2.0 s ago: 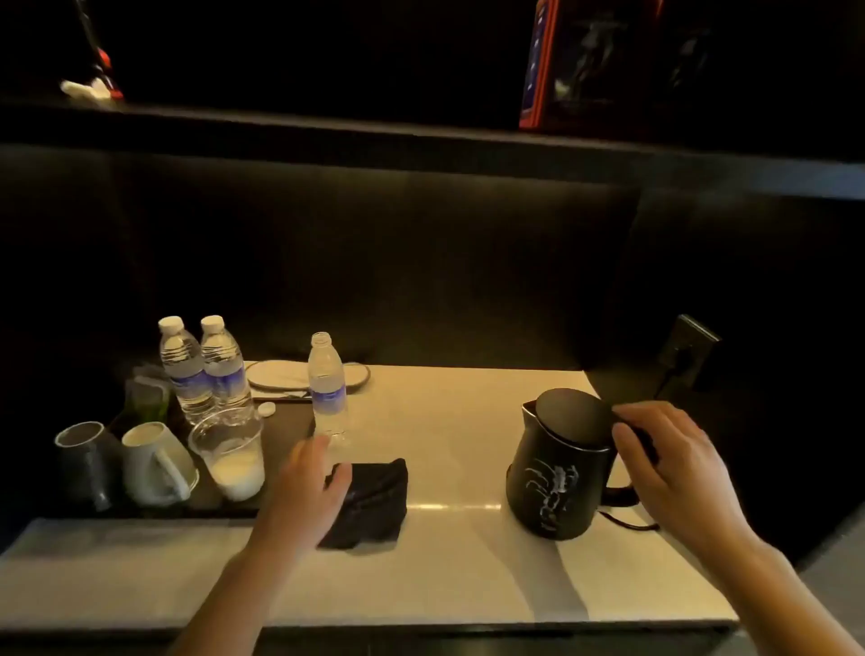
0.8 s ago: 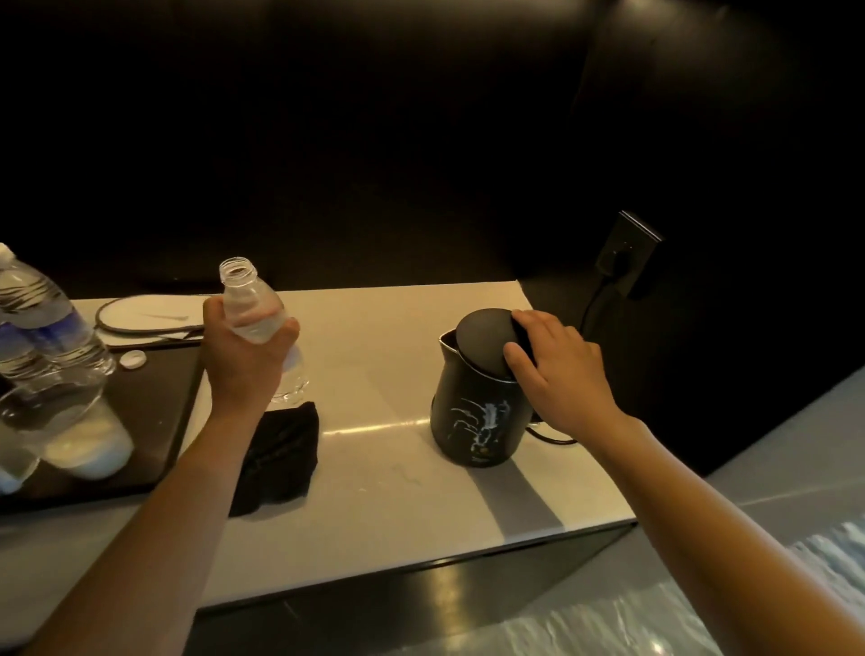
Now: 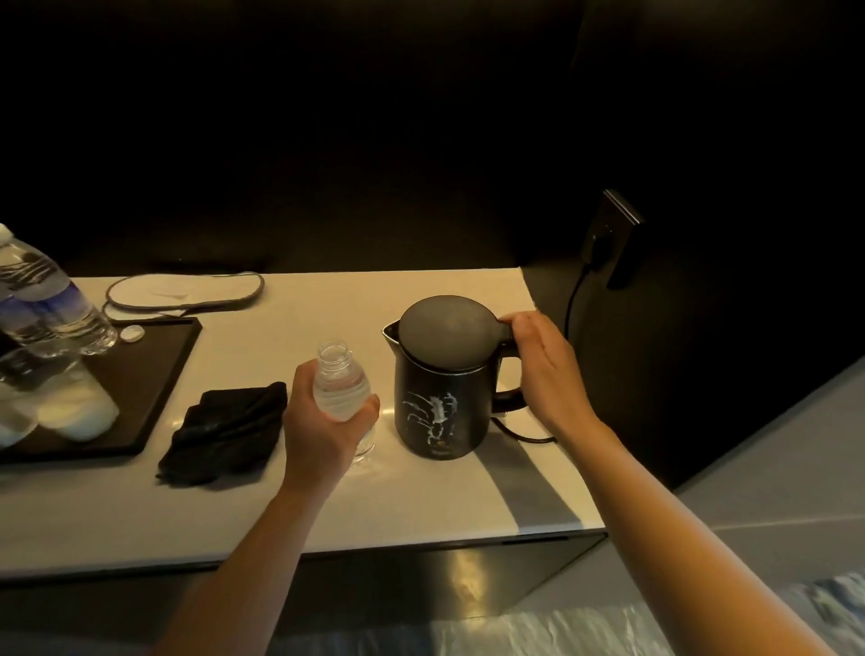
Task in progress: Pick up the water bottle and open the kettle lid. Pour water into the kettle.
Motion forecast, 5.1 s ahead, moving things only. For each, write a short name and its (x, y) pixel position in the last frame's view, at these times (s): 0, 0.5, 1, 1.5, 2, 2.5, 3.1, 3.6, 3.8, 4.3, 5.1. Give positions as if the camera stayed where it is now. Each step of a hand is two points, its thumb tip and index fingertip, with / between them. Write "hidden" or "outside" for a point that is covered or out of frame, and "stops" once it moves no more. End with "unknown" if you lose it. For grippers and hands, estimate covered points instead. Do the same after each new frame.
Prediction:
uncapped clear water bottle: (345, 400) (345, 394) (341, 395) (338, 391) (340, 347) (322, 330) (316, 312) (315, 308) (314, 308) (315, 306) (318, 313)
left hand: (378, 401)/(343, 371) (380, 397)/(337, 362) (377, 388)/(321, 364) (376, 382)/(322, 360) (373, 355)/(350, 305) (376, 337)/(381, 290) (376, 330)/(377, 285) stops
right hand: (520, 321)/(496, 333) (537, 325)/(514, 353) (485, 350)/(495, 302) (511, 320)/(495, 300) (515, 319)/(497, 298) (517, 321)/(497, 296) (516, 318)/(504, 284) (516, 320)/(504, 284) (515, 321)/(501, 286) (515, 320)/(505, 283) (514, 320)/(501, 289)

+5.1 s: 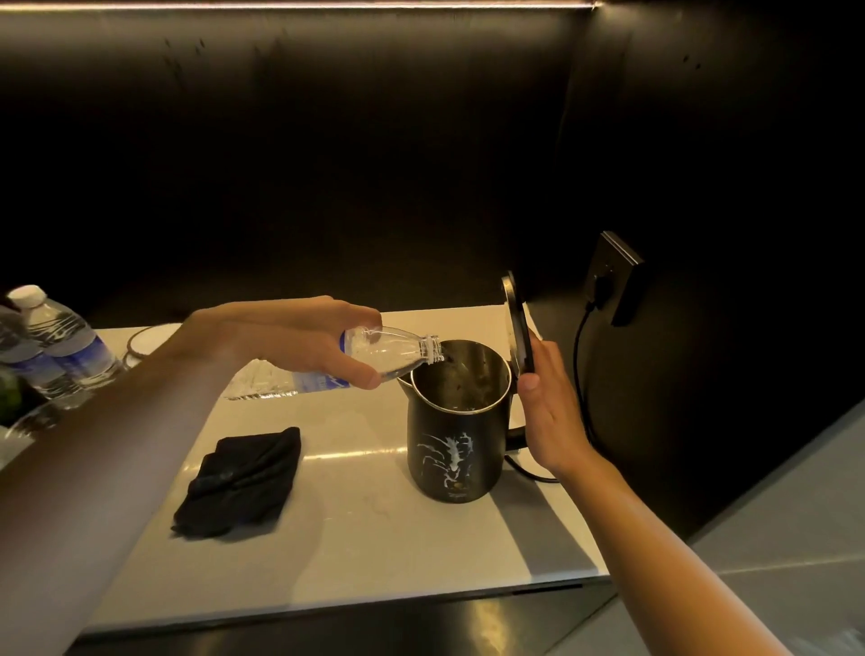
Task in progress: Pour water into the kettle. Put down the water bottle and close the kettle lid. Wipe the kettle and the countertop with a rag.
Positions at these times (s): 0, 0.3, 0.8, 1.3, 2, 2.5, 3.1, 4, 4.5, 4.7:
uncapped clear water bottle: (333, 363) (340, 388) (313, 359) (285, 362) stops
black rag: (241, 482) (241, 482) (241, 482) (241, 482) (241, 482) (241, 482) (241, 482) (220, 486) (351, 448) (395, 429)
left hand: (387, 376)/(389, 337) (393, 391)/(388, 355) (335, 351)/(315, 327) (306, 348)/(276, 331) (388, 417)/(369, 376) (421, 408)/(422, 383) (415, 413)/(413, 383) (278, 459)/(273, 459) (355, 431)/(369, 402) (451, 435)/(408, 396)
right hand: (522, 363)/(508, 330) (521, 362)/(508, 332) (520, 361)/(511, 335) (519, 368)/(510, 329) (537, 347)/(521, 322) (466, 373)/(474, 323) (454, 391)/(466, 333) (440, 393)/(471, 342) stops

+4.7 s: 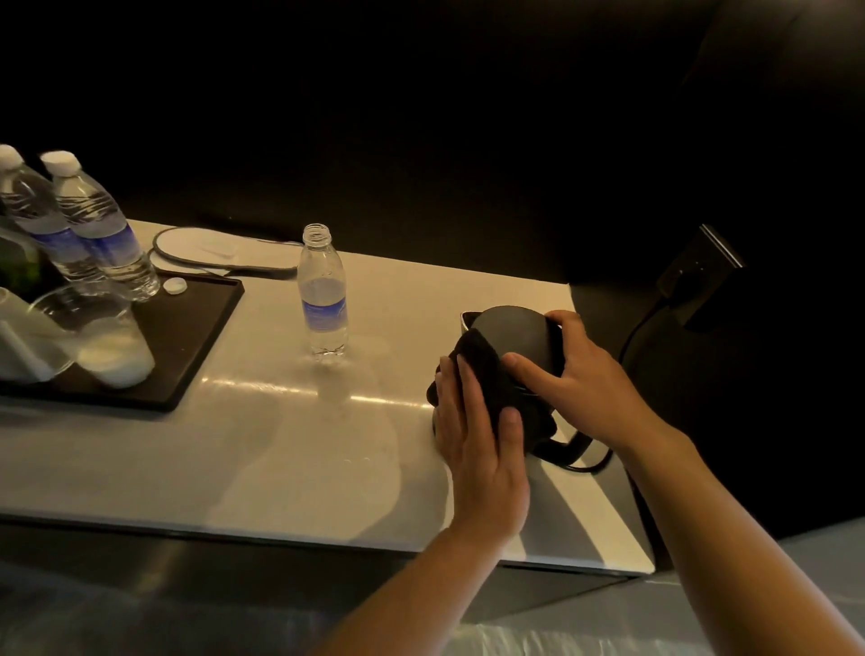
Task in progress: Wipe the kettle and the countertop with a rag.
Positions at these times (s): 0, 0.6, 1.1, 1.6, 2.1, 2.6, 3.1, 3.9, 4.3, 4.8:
black rag: (489, 395) (449, 378) (450, 347) (442, 367) (439, 388) (465, 363) (471, 360) (488, 405) (369, 437) (252, 415)
left hand: (508, 408)/(472, 359) (437, 376)/(458, 368) (456, 329)/(495, 336) (461, 338)/(490, 361) (462, 412)/(438, 384) (437, 380)/(457, 364) (477, 330)/(492, 360) (474, 415)/(448, 378) (361, 417)/(367, 417) (317, 422)/(295, 371)

